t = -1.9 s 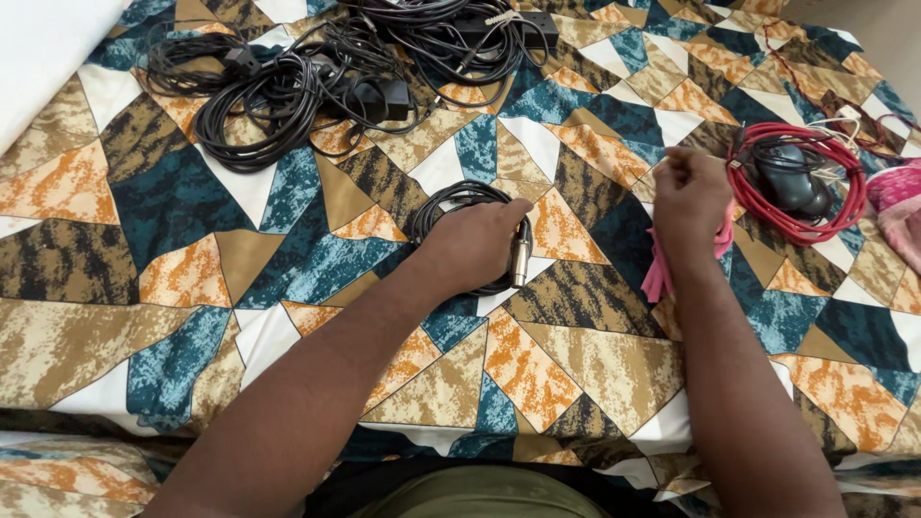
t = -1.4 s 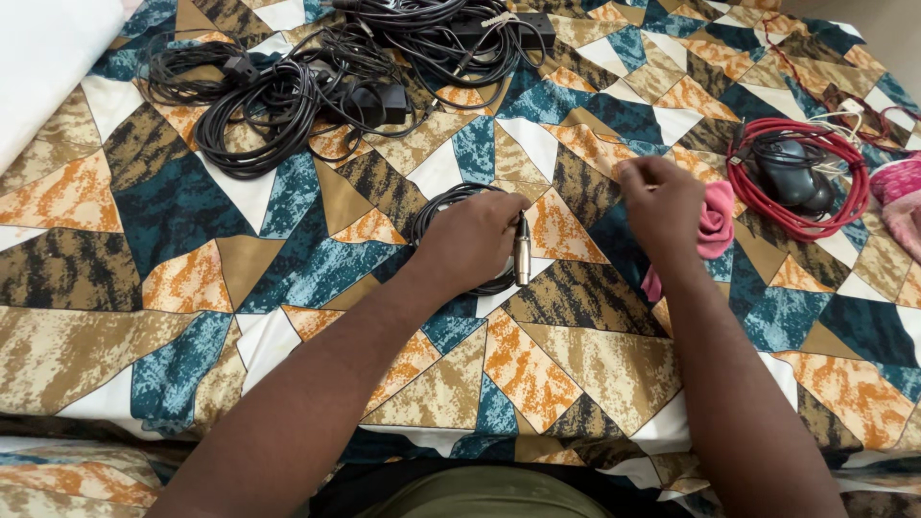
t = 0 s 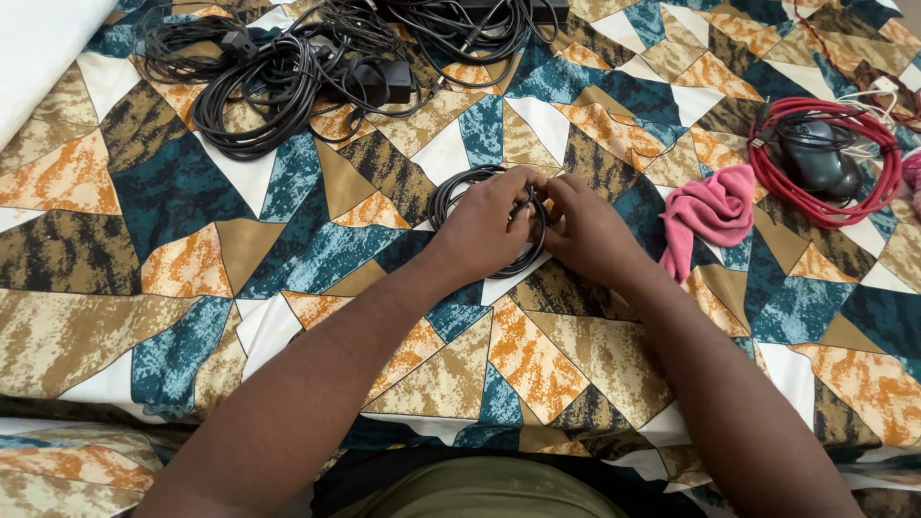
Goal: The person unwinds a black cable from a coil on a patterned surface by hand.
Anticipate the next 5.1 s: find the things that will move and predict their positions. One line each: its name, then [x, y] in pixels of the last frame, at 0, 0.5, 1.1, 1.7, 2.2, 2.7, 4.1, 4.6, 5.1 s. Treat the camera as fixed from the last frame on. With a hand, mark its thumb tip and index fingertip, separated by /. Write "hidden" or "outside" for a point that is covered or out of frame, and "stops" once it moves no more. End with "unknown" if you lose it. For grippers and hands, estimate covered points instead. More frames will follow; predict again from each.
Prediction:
black coiled cable with silver connector: [486, 216] [560, 209] [589, 192] [608, 192] [607, 190] [602, 186] [581, 169] [571, 177] [550, 182]
left hand: [526, 212]/[537, 184] [510, 165]/[518, 145] [527, 194]/[522, 155] [558, 215]/[546, 228] [559, 218]/[546, 233] [570, 230]/[551, 234] [429, 92]/[462, 83] [429, 113]/[432, 117] [513, 207]/[520, 146]
right hand: [536, 232]/[539, 194] [601, 194]/[591, 168] [603, 168]/[620, 142] [551, 214]/[569, 156] [560, 210]/[567, 158] [555, 193]/[570, 169] [568, 193]/[577, 166] [569, 221]/[562, 187] [553, 226]/[547, 191]

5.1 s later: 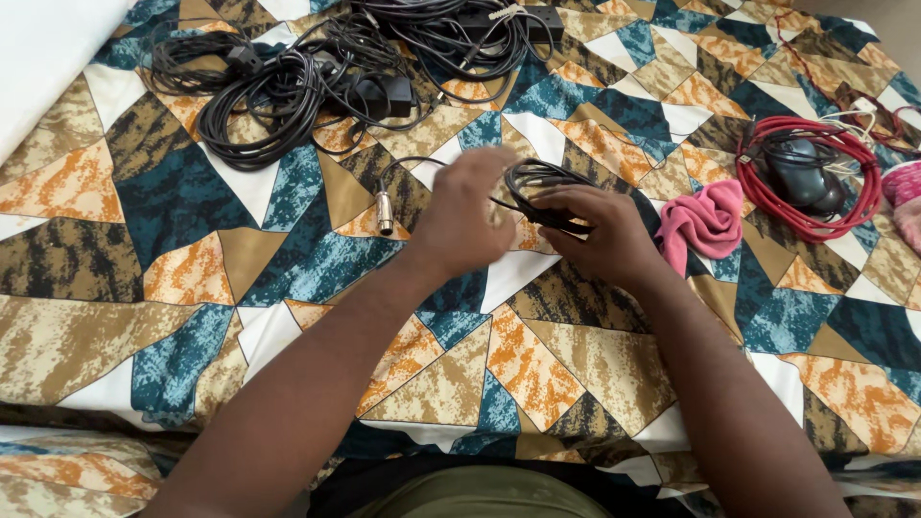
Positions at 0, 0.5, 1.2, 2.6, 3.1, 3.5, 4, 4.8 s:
black coiled cable with silver connector: [541, 193] [536, 191] [549, 174] [550, 183] [550, 183] [553, 182] [550, 182] [543, 179]
thin black twist tie: hidden hidden [526, 185] [535, 200] [534, 203] [535, 202] [534, 204] [531, 210]
left hand: [505, 217]/[511, 158] [534, 218]/[521, 201] [532, 197]/[527, 185] [523, 215]/[528, 195] [521, 216]/[522, 205] [521, 217]/[521, 200] [522, 217]/[521, 204] [521, 226]/[521, 210]
right hand: [545, 235]/[538, 202] [545, 215]/[551, 198] [524, 225]/[535, 197] [541, 213]/[551, 223] [536, 215]/[550, 223] [538, 216]/[550, 219] [538, 217]/[553, 223] [534, 223]/[550, 227]

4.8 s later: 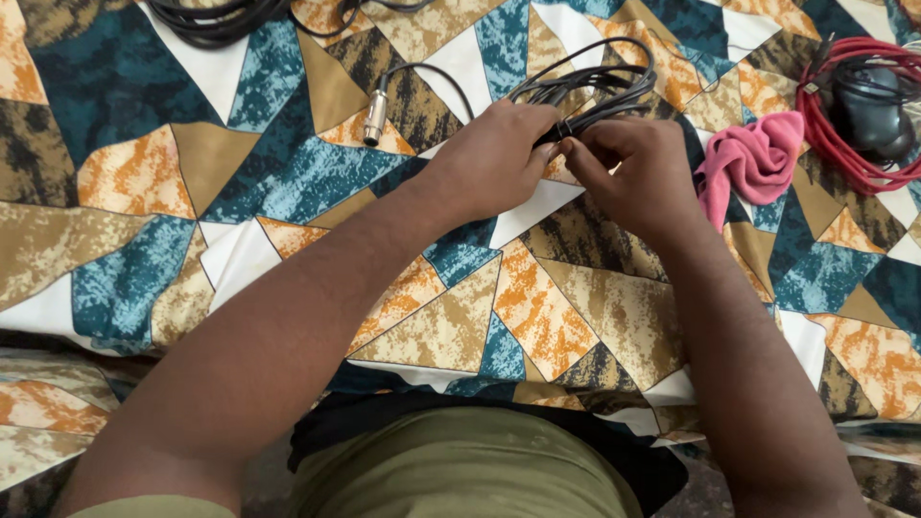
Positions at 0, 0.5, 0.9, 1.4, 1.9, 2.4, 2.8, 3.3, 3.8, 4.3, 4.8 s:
black coiled cable with silver connector: [586, 91] [579, 96] [583, 99] [581, 102] [584, 97] [580, 97] [580, 99] [556, 120] [540, 109] [565, 99] [567, 90]
thin black twist tie: [563, 129] [562, 133] [561, 135] [561, 137] [561, 131] [562, 135] [560, 136] [560, 154] [562, 139] [591, 113] [590, 108]
left hand: [547, 148]/[550, 128] [549, 149]/[546, 136] [543, 166]/[547, 139] [546, 166]/[546, 141] [543, 151]/[549, 139] [545, 157]/[551, 134] [550, 165]/[543, 141] [548, 178]/[538, 142] [530, 169]/[538, 153] [562, 141]/[578, 111] [557, 139]/[573, 108]
right hand: [565, 146]/[581, 154] [565, 150]/[582, 159] [567, 150]/[582, 159] [566, 152]/[579, 157] [569, 145]/[587, 148] [566, 147]/[595, 158] [564, 149]/[585, 156] [562, 166]/[581, 164] [572, 153]/[588, 165] [606, 129]/[613, 132] [607, 125]/[616, 128]

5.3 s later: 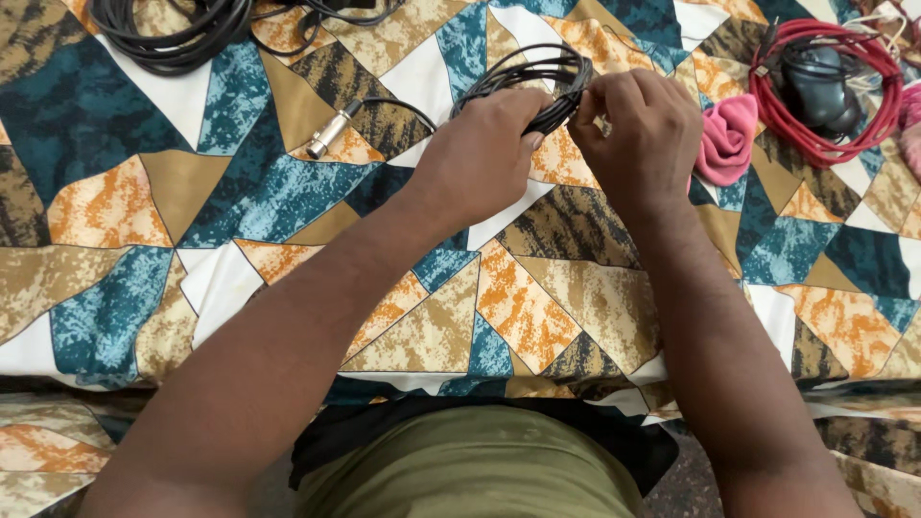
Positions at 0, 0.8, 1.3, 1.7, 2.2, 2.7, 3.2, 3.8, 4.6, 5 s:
black coiled cable with silver connector: [530, 83] [528, 92] [524, 93] [544, 78] [559, 88] [565, 88] [555, 84] [557, 92] stops
thin black twist tie: [576, 95] [559, 115] [565, 111] [570, 98] [564, 102] hidden hidden [559, 116] [561, 120] [561, 128]
left hand: [538, 135]/[543, 104] [537, 135]/[529, 113] [527, 141]/[538, 103] [526, 100]/[534, 72] [556, 120]/[556, 82] [553, 126]/[560, 91] [545, 114]/[549, 102] [546, 116]/[550, 105] [548, 124]/[553, 107] [547, 130]/[553, 115]
right hand: [598, 98]/[605, 107] [577, 124]/[583, 115] [575, 117]/[574, 128] [598, 107]/[595, 100] [572, 114]/[585, 106] [565, 126]/[569, 110] [559, 116]/[568, 105] [566, 126]/[574, 124] [564, 131]/[580, 119] [566, 135]/[580, 129]

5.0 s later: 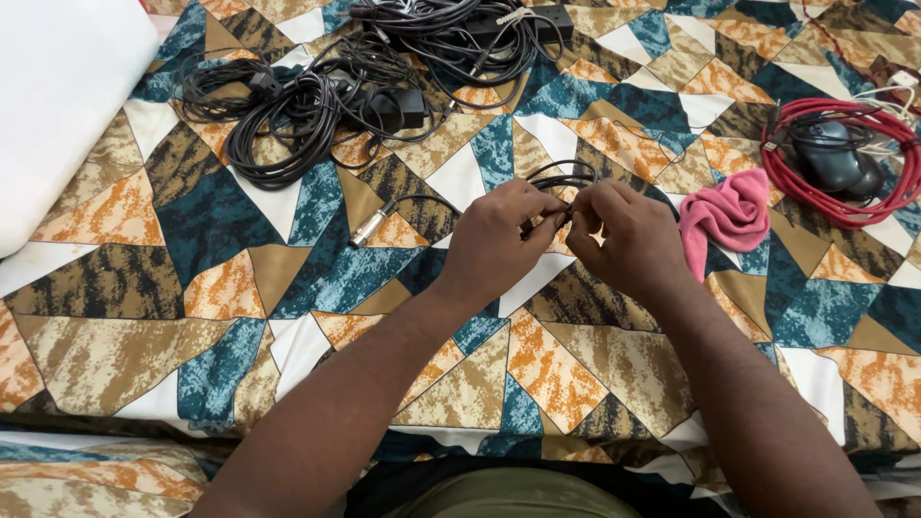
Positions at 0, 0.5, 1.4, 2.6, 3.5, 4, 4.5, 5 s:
black coiled cable with silver connector: [558, 187] [560, 191] [561, 196] [553, 203] [532, 211] [531, 218] [526, 207] [522, 200]
left hand: [554, 216]/[557, 204] [554, 217]/[556, 209] [553, 217]/[553, 212] [544, 227]/[548, 214] [549, 250]/[543, 235] [552, 277]/[543, 259] [551, 253]/[541, 238] [531, 237]/[525, 227]
right hand: [574, 218]/[584, 212] [581, 218]/[593, 208] [576, 228]/[587, 219] [556, 244]/[566, 228] [562, 224]/[574, 205] [568, 215]/[573, 203] [556, 239]/[561, 230] [570, 213]/[569, 228]

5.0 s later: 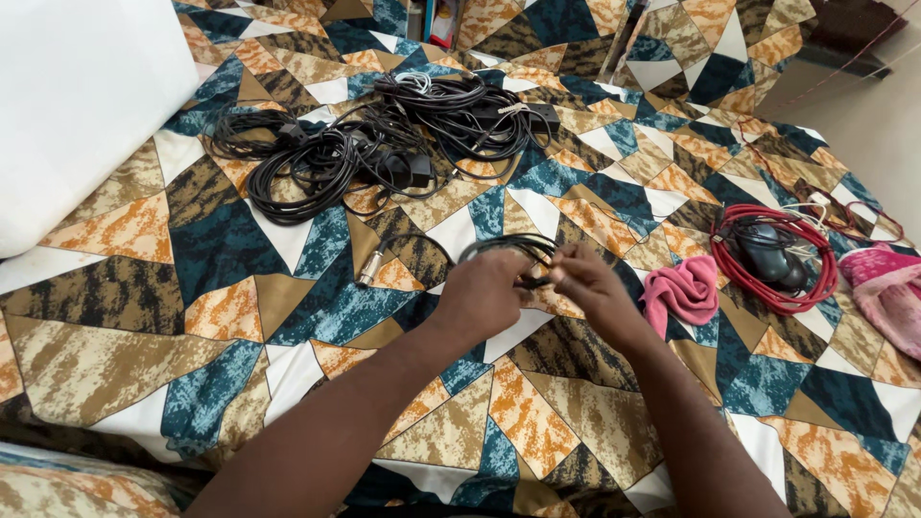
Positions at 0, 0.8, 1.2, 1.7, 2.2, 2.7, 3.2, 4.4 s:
black coiled cable with silver connector: [514, 256] [521, 242] [527, 243] [527, 249] [514, 245] [515, 229] [500, 216] [512, 221]
left hand: [521, 290]/[516, 281] [530, 272]/[525, 255] [527, 273]/[531, 250] [535, 284]/[535, 257] [528, 277]/[522, 249] [519, 247]/[509, 234] [502, 226]/[494, 199] [516, 237]/[507, 217]
right hand: [556, 271]/[555, 285] [542, 276]/[553, 265] [540, 278]/[551, 271] [546, 277]/[556, 274] [688, 222]/[683, 229] [619, 259]/[633, 263] [560, 273]/[557, 253] [644, 290]/[679, 320]

